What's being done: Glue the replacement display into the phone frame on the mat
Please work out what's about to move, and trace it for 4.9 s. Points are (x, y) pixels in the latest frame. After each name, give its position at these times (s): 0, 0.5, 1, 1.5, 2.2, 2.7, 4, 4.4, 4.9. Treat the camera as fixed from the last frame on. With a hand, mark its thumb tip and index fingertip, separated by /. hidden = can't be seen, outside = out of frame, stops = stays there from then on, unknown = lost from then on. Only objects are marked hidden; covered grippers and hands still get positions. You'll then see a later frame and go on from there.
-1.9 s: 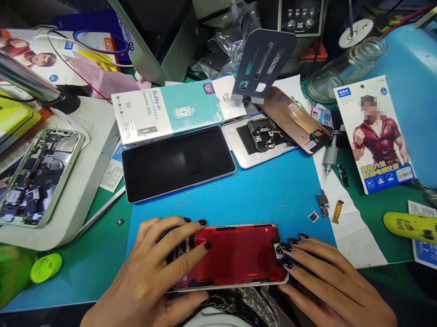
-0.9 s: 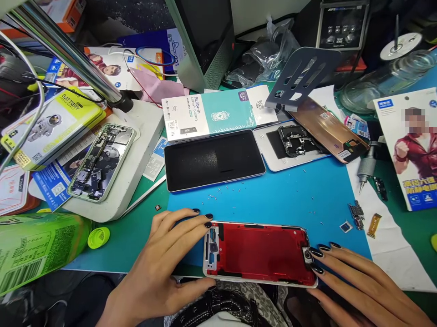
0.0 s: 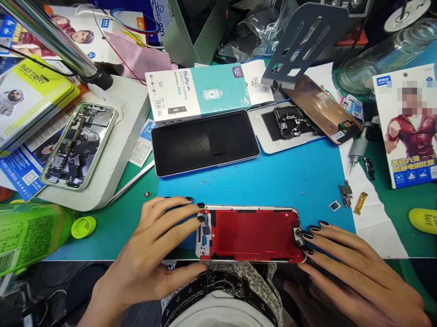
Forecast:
phone frame with red film: (250, 234) (249, 234) (249, 237) (254, 241) (255, 241) (254, 242) (251, 244) (250, 242) (253, 240)
left hand: (199, 256)/(202, 223) (198, 253)/(203, 223) (205, 265)/(210, 244) (207, 228)/(221, 230) (208, 226)/(220, 227) (208, 225)/(220, 227) (203, 228)/(214, 231) (196, 227)/(211, 231) (206, 228)/(211, 232)
right hand: (303, 250)/(305, 254) (301, 249)/(306, 254) (300, 254)/(308, 258) (301, 257)/(313, 261) (304, 268)/(315, 271) (303, 267)/(323, 260) (307, 263)/(311, 249) (310, 263)/(316, 252) (314, 262)/(312, 258)

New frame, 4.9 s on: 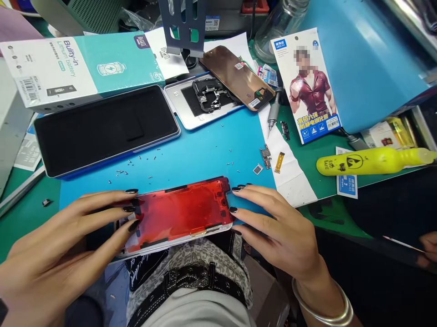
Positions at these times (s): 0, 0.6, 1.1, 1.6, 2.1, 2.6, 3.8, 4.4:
phone frame with red film: (178, 216) (178, 214) (173, 213) (170, 215) (171, 213) (170, 210) stops
left hand: (128, 218)/(128, 220) (126, 218)/(131, 215) (125, 215)/(129, 211) (135, 246)/(109, 190) (130, 238)/(106, 187) (127, 242)/(105, 190) stops
right hand: (238, 220)/(233, 217) (239, 219)/(232, 222) (239, 219)/(230, 222) (218, 223)/(216, 177) (218, 222)/(210, 191) (223, 218)/(209, 203) (223, 218)/(209, 197) (225, 213)/(212, 191)

